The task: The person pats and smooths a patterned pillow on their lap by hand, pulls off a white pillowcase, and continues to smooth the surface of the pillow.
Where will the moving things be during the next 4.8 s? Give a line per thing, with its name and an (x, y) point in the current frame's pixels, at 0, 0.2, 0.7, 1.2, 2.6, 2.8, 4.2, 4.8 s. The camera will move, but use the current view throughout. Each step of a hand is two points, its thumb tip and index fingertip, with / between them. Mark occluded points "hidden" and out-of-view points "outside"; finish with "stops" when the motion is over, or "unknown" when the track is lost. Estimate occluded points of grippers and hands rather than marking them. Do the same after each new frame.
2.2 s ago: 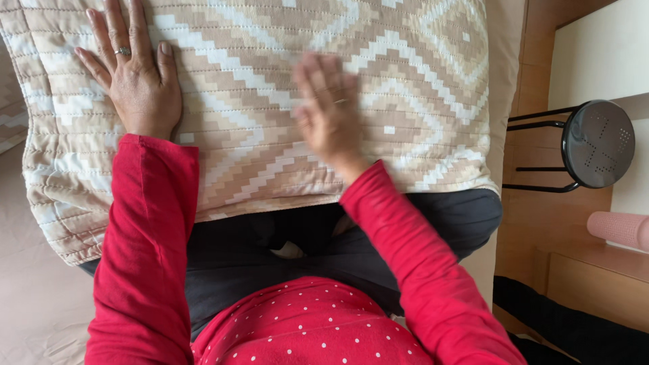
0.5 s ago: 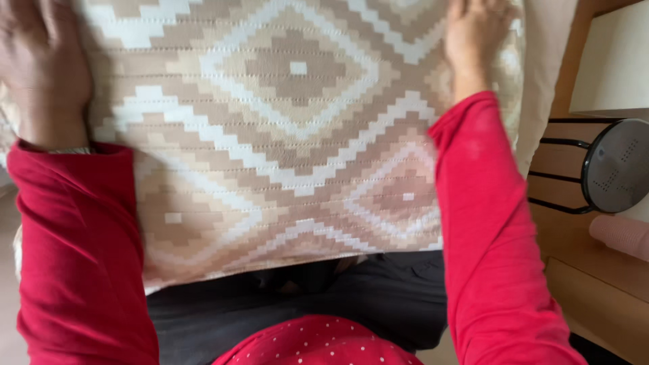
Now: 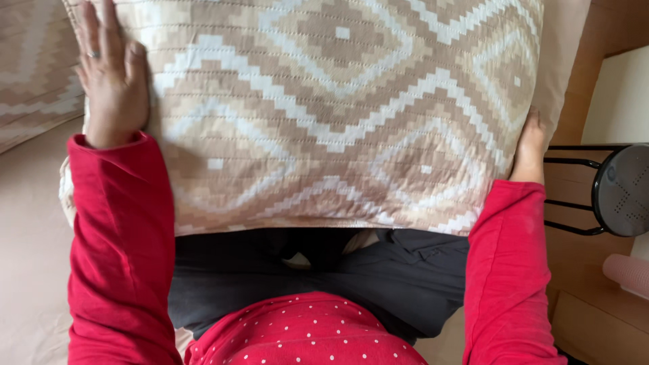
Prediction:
pillow in a beige patterned case with a plain cream back: (314, 86) (308, 93) (308, 102) (303, 95) (297, 128) (301, 129) (305, 97) (297, 112)
left hand: (132, 43)/(102, 1) (122, 123)/(90, 92) (98, 139)/(78, 140) (109, 141)/(75, 128) (281, 134)/(248, 93) (218, 136)/(181, 77) (170, 5)/outside (111, 182)/(56, 159)
right hand: (536, 106)/(520, 107) (542, 105)/(550, 89) (253, 97)/(235, 60) (531, 99)/(534, 95) (332, 124)/(347, 96) (430, 106)/(450, 82) (507, 69)/(525, 49) (510, 205)/(501, 212)

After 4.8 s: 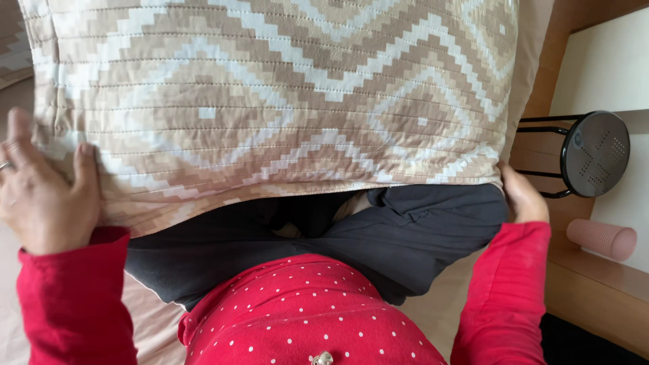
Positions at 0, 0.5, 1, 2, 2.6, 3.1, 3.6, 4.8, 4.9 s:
pillow in a beige patterned case with a plain cream back: (284, 66) (296, 73) (289, 76) (292, 54) (303, 56) (334, 55) (301, 86) outside outside
right hand: (497, 160)/(488, 170) (626, 167)/(595, 160) (579, 154)/(561, 143) (498, 7)/outside (507, 77)/(490, 109) (577, 64)/(568, 95) (481, 148)/(476, 161) outside outside

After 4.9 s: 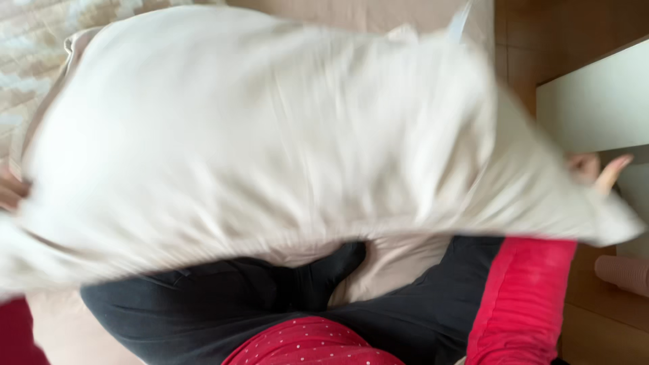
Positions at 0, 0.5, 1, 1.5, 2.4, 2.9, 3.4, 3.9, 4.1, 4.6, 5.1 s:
pillow in a beige patterned case with a plain cream back: (289, 142) (276, 163) (274, 163) (280, 164) (286, 157) (274, 155) (276, 156) (282, 170) (281, 169) (285, 174) (277, 179)
left hand: (52, 218)/(56, 214) (278, 160)/(265, 112) (376, 227)/(393, 192) (364, 245)/(390, 214) (209, 156)/(182, 119) (170, 156)/(157, 126) (172, 154)/(167, 123) (184, 164)/(158, 133) (180, 172)/(153, 141) (121, 207)/(94, 197) (141, 205)/(109, 184)
right hand: (628, 155)/(577, 166) (478, 165)/(473, 167) (419, 204)/(428, 221) (389, 221)/(400, 234) (337, 106)/(347, 81) (172, 114)/(165, 81) (372, 72)/(378, 60) (238, 161)/(237, 133) (359, 134)/(371, 113) (184, 258)/(173, 227) (407, 187)/(416, 167)

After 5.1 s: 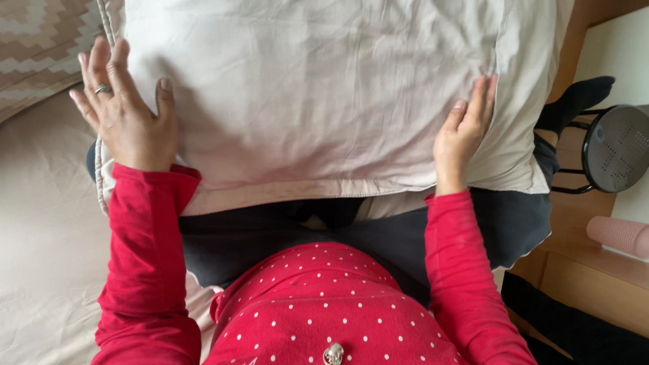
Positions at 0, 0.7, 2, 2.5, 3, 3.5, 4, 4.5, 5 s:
left hand: (163, 77)/(127, 39) (271, 45)/outside unknown
right hand: (461, 100)/(479, 75) (415, 12)/outside (390, 20)/outside (391, 22)/outside (386, 17)/outside (344, 13)/outside (330, 52)/(343, 4) (427, 49)/(453, 20) (327, 96)/(340, 58)

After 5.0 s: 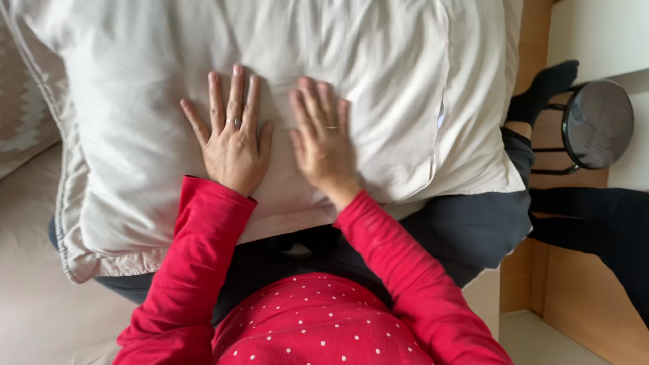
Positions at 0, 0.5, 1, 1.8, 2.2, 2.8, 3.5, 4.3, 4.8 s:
pillow in a beige patterned case with a plain cream back: (279, 101) (277, 101) (281, 87) (284, 97) (284, 104) (284, 100) (285, 93) (279, 92) (284, 93)
left hand: (269, 125)/(254, 77) (116, 107)/(63, 68) (212, 35)/outside (206, 101)/(173, 52) (215, 149)/(180, 96) (190, 143)/(144, 94) (216, 53)/(181, 7) (209, 45)/(180, 4) (213, 62)/(189, 10)
right hand: (291, 128)/(296, 92) (399, 88)/(403, 61) (285, 10)/outside (302, 86)/(309, 48) (366, 95)/(390, 60) (410, 102)/(419, 75) (289, 28)/outside (181, 9)/outside outside

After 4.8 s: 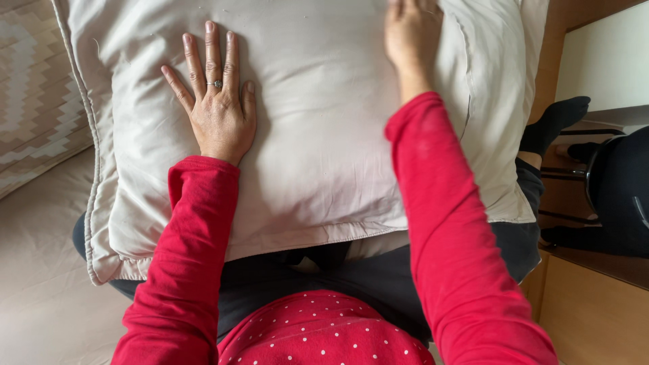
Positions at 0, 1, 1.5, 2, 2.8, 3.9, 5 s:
pillow in a beige patterned case with a plain cream back: (309, 112) (305, 124) (306, 120) (313, 119) (303, 119) (309, 126) (308, 120)
left hand: (247, 83)/(230, 34) (373, 220)/(371, 187) (293, 136)/(337, 140) (242, 86)/(222, 38) (229, 88)/(221, 41) (332, 196)/(337, 151) (340, 217)/(356, 176)
right hand: outside (310, 119)/(320, 81) (418, 104)/(433, 76) (267, 109)/(267, 71) (399, 76)/(427, 44) (376, 157)/(387, 126) (479, 169)/(493, 149)

